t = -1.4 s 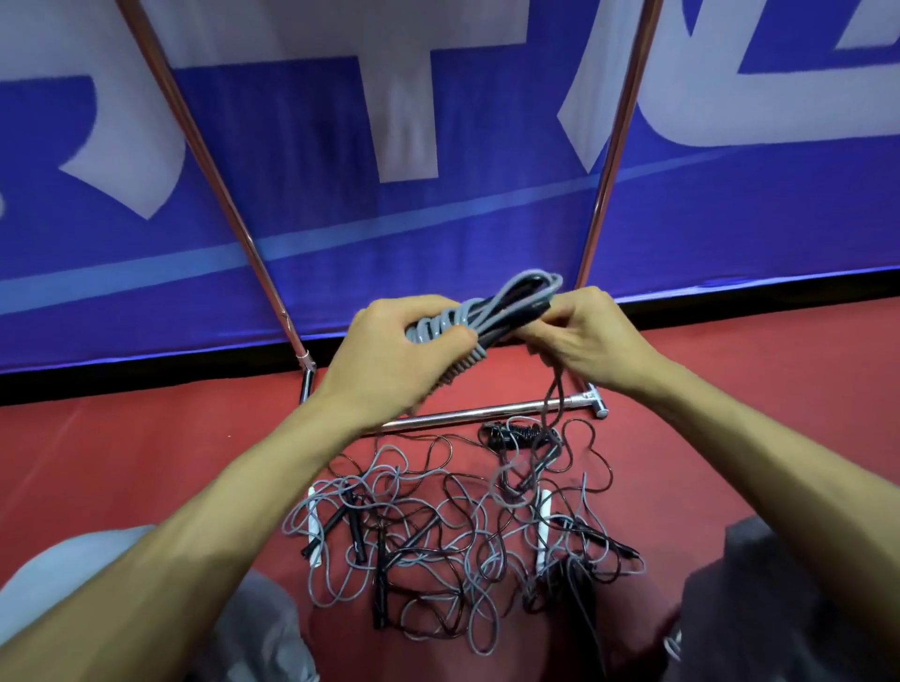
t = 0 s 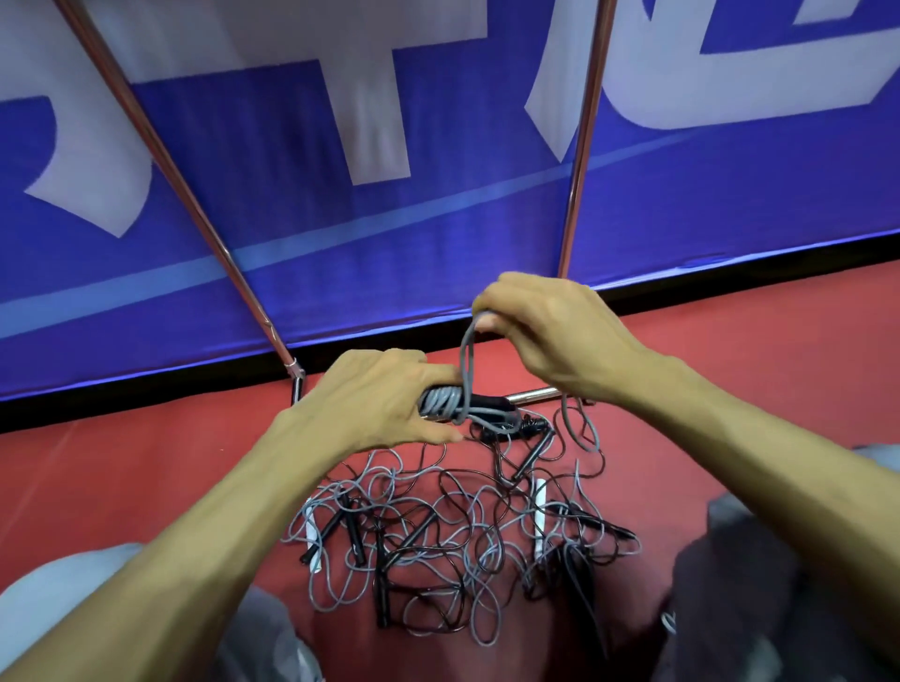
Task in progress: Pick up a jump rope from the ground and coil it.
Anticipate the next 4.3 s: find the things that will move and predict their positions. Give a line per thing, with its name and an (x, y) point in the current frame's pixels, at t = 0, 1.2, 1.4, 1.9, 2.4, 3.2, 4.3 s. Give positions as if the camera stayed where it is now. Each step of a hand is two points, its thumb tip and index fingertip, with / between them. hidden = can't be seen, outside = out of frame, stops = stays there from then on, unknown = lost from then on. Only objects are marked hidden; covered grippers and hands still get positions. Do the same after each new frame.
gray jump rope with black handles: (457, 404) (407, 314) (421, 347) (458, 370) (442, 345) (429, 359) (426, 319)
left hand: (472, 430)/(472, 378) (433, 326)/(414, 301) (449, 367)/(428, 324) (495, 393)/(467, 350) (474, 360)/(464, 342) (452, 373)/(445, 330) (453, 316)/(452, 266)
right hand: (478, 312)/(473, 318) (450, 368)/(486, 375) (467, 361)/(492, 364) (472, 334)/(471, 331) (478, 343)/(470, 367) (470, 375)/(487, 372) (445, 378)/(478, 396)

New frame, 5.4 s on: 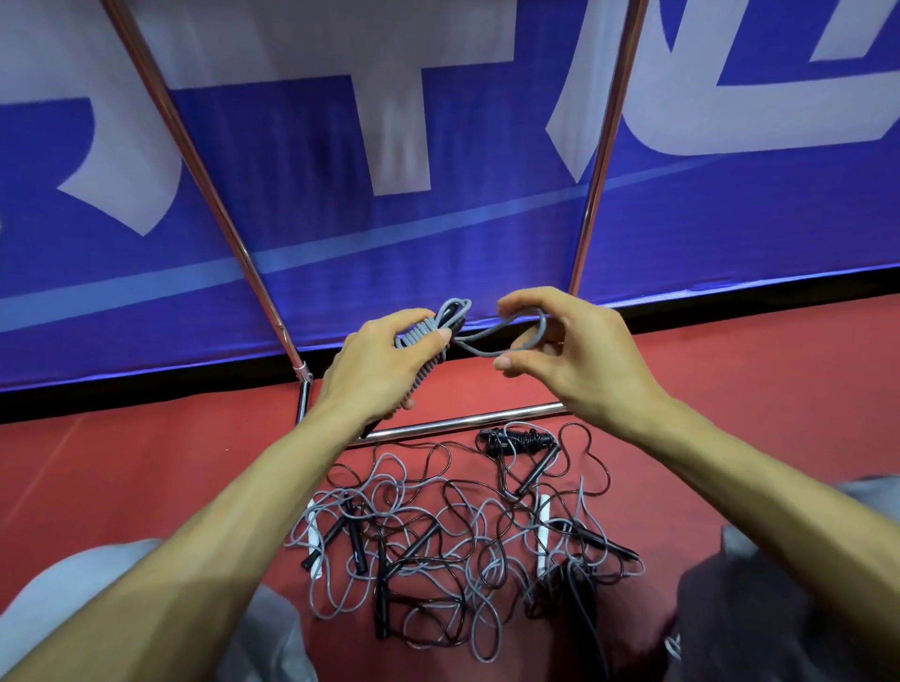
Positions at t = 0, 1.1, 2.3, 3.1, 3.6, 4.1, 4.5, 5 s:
gray jump rope with black handles: (436, 332) (488, 341) (478, 386) (458, 144) outside outside outside outside
left hand: (451, 326)/(450, 319) (493, 351)/(508, 291) (497, 406)/(506, 371) outside outside outside outside outside
right hand: (493, 362)/(498, 311) (511, 323)/(501, 340) (530, 305)/(532, 321) outside outside outside outside outside

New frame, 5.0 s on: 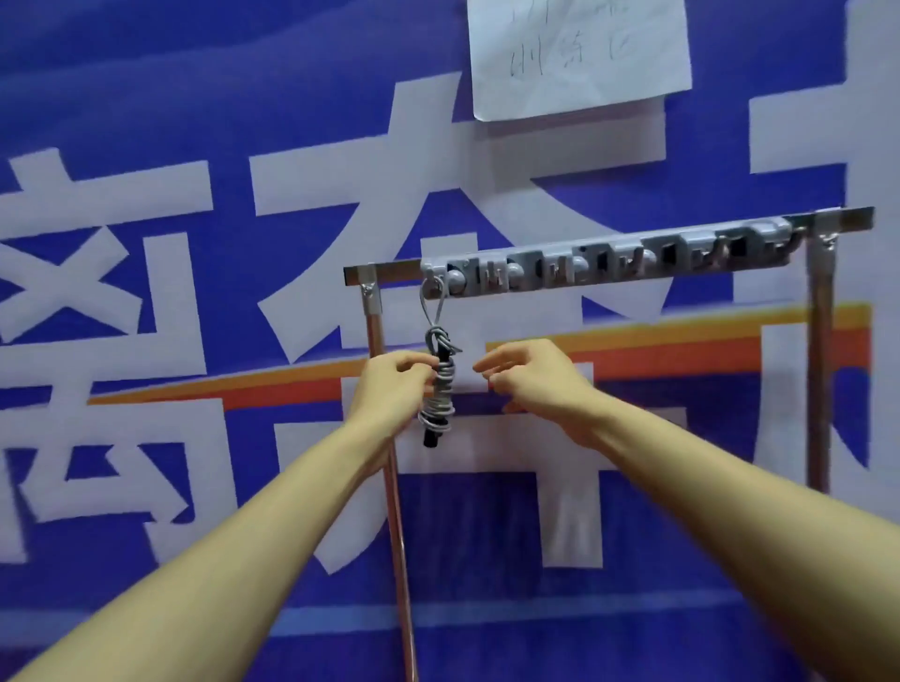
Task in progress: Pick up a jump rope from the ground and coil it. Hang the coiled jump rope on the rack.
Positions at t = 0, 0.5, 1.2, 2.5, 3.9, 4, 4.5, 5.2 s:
left hand: (421, 369)/(441, 365) outside outside outside outside outside outside outside
right hand: (501, 377)/(473, 368) outside outside outside outside outside outside outside

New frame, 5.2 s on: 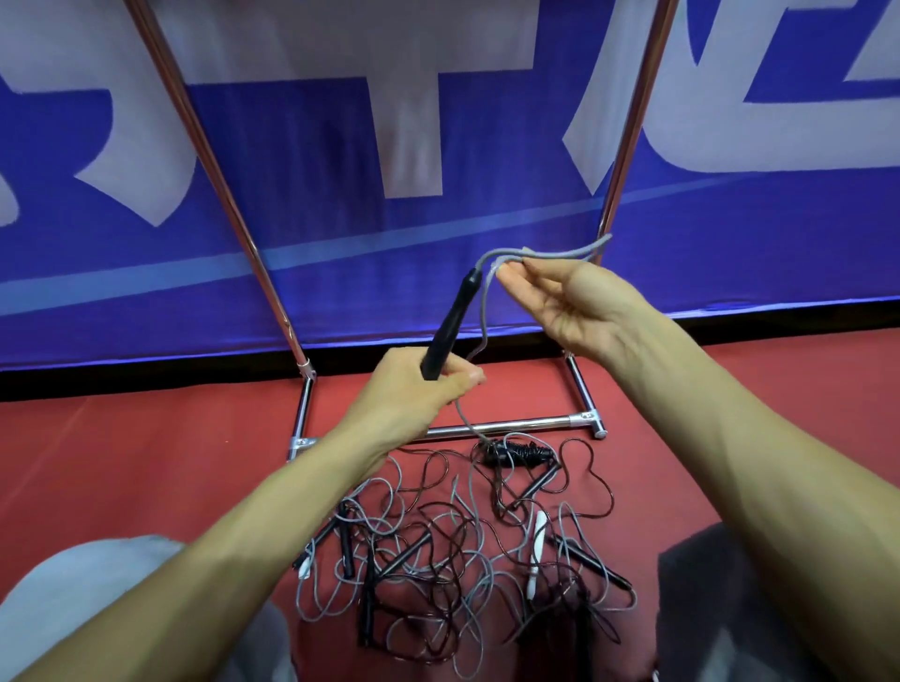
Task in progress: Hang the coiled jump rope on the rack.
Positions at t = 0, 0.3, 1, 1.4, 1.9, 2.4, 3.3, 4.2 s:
gray jump rope with black handles: (457, 312) (441, 316) (403, 274) (323, 278) (467, 348) (470, 339) (335, 299) (394, 301)
left hand: (478, 371)/(477, 377) (482, 371)/(469, 352) (440, 309)/(437, 323) (375, 284)/(377, 301) (478, 390)/(486, 378) (479, 379)/(482, 389) (359, 266)/(387, 288) (431, 314)/(435, 311)
right hand: (515, 262)/(511, 258) (503, 270)/(498, 271) (476, 351)/(460, 355) (450, 465)/(448, 474) (505, 287)/(499, 296) (536, 263)/(526, 291) (470, 355)/(468, 366) (499, 344)/(475, 332)

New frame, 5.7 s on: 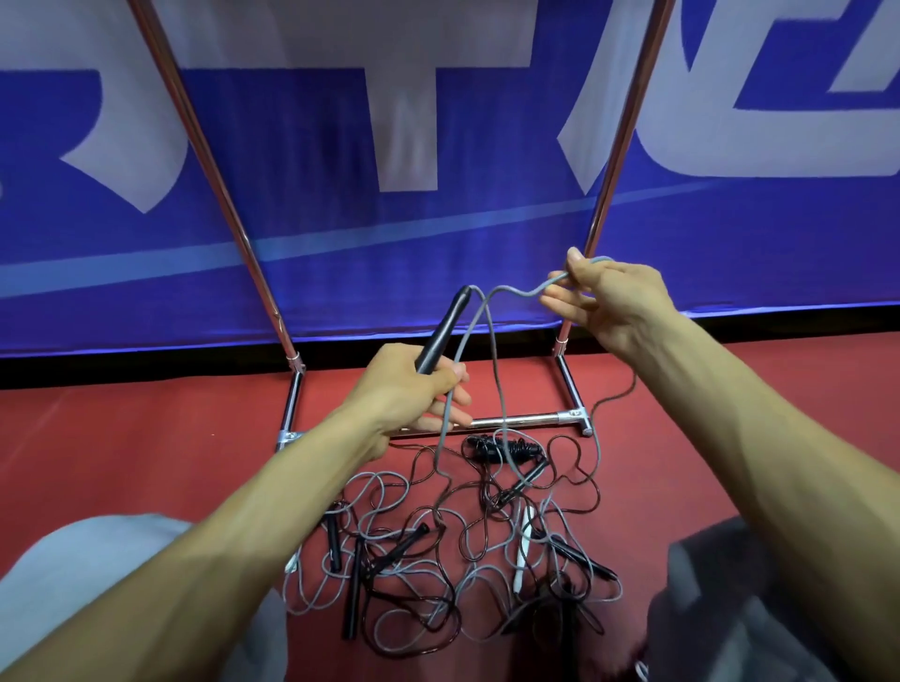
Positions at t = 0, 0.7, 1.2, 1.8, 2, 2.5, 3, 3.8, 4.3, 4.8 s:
gray jump rope with black handles: (450, 326) (354, 292) (399, 301) (420, 299) (375, 288) (328, 283) (461, 325) (336, 276) (434, 299) (411, 290)
left hand: (460, 369)/(464, 381) (398, 272)/(406, 287) (423, 325)/(432, 327) (453, 331)/(459, 329) (422, 290)/(427, 290) (354, 261)/(384, 281) (469, 366)/(479, 367) (372, 243)/(387, 255) (456, 319)/(468, 347) (449, 318)/(451, 314)
right hand: (563, 252)/(566, 271) (441, 417)/(417, 411) (481, 296)/(465, 300) (513, 295)/(486, 303) (478, 379)/(440, 375) (439, 341)/(430, 349) (528, 273)/(518, 271) (423, 420)/(425, 437) (507, 290)/(495, 294) (487, 318)/(471, 311)

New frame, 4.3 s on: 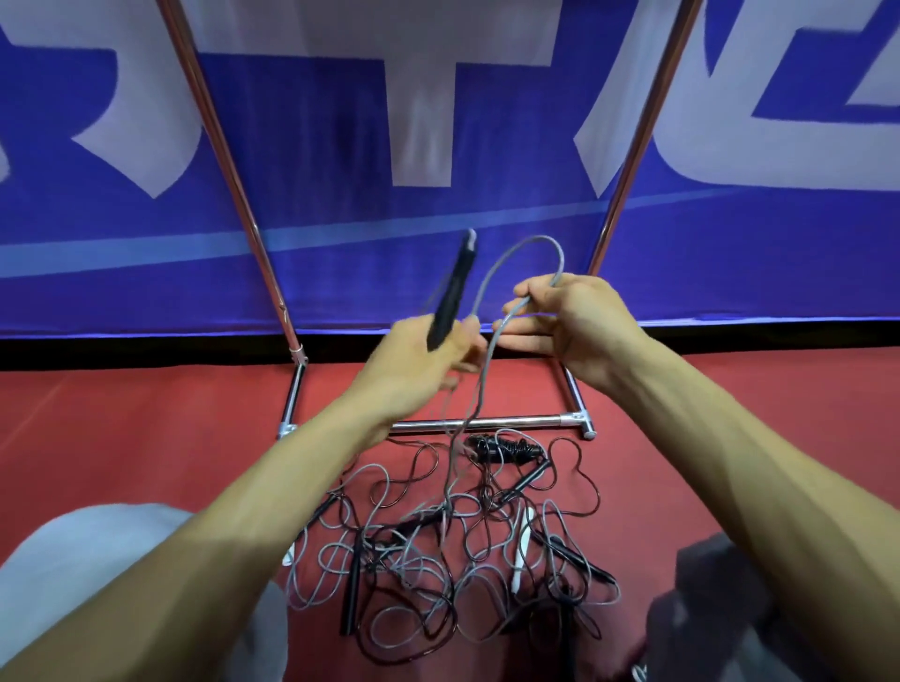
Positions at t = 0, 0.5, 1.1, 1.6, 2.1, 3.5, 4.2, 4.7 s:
gray jump rope with black handles: (454, 295) (432, 285) (367, 259) (484, 348) (537, 359) (500, 360) (501, 333) (443, 250)
left hand: (476, 316)/(487, 345) (468, 315)/(471, 311) (406, 255)/(420, 266) (503, 341)/(521, 362) (523, 405)/(523, 408) (434, 385)/(482, 346) (483, 361)/(452, 371) (473, 292)/(439, 331)
right hand: (527, 289)/(515, 293) (506, 317)/(489, 309) (491, 442)/(482, 452) (538, 295)/(533, 291) (600, 291)/(588, 268) (545, 267)/(544, 320) (556, 276)/(531, 276) (489, 326)/(500, 350)

